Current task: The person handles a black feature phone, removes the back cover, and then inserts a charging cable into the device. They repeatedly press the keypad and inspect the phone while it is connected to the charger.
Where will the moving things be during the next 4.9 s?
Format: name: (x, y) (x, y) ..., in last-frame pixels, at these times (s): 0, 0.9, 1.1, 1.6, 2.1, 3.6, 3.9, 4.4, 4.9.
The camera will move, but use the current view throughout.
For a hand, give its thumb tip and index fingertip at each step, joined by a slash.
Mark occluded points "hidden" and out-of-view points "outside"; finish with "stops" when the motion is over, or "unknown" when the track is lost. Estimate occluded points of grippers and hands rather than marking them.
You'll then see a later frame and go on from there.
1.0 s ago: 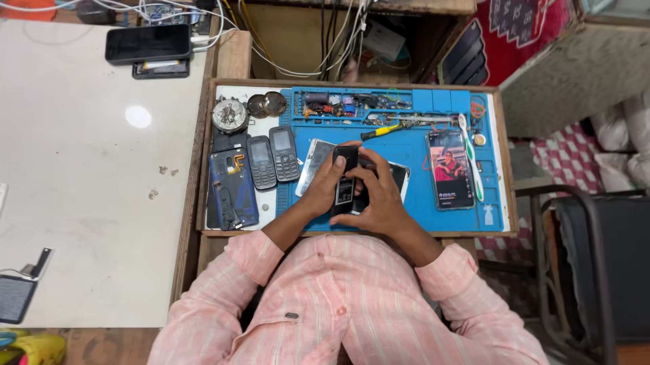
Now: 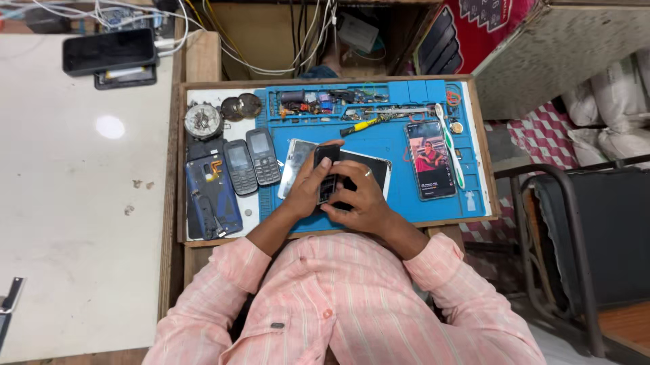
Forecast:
black phone battery: (327, 187) (327, 190) (326, 190) (322, 187) (323, 185) (352, 160) (357, 165) (357, 161) (360, 161)
left hand: (329, 160)/(342, 146) (332, 164)/(342, 147) (331, 161)/(338, 142) (323, 157)/(337, 142) (311, 152)/(331, 140) (323, 157)/(328, 137) (325, 158)/(329, 138) stops
right hand: (325, 209)/(334, 200) (328, 203)/(330, 193) (329, 201)/(332, 191) (328, 204)/(329, 195) (327, 200)/(328, 198) (354, 165)/(355, 155) (352, 171)/(357, 161) (353, 167)/(352, 155) (356, 164)/(352, 155)

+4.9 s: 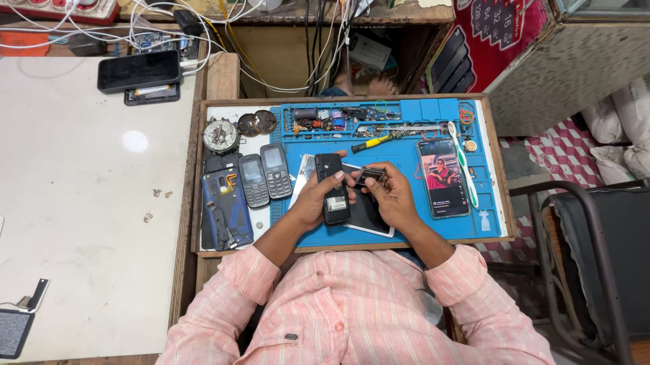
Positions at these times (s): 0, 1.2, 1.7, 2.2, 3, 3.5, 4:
black phone battery: (372, 176) (367, 178) (367, 178) (366, 182) (368, 180) (369, 186) (374, 190)
right hand: (367, 179)/(364, 170) (362, 182)/(359, 174) (362, 182)/(359, 173) (356, 187)/(356, 168) (365, 183)/(358, 172) (366, 189)/(355, 176) (365, 194)/(359, 175)

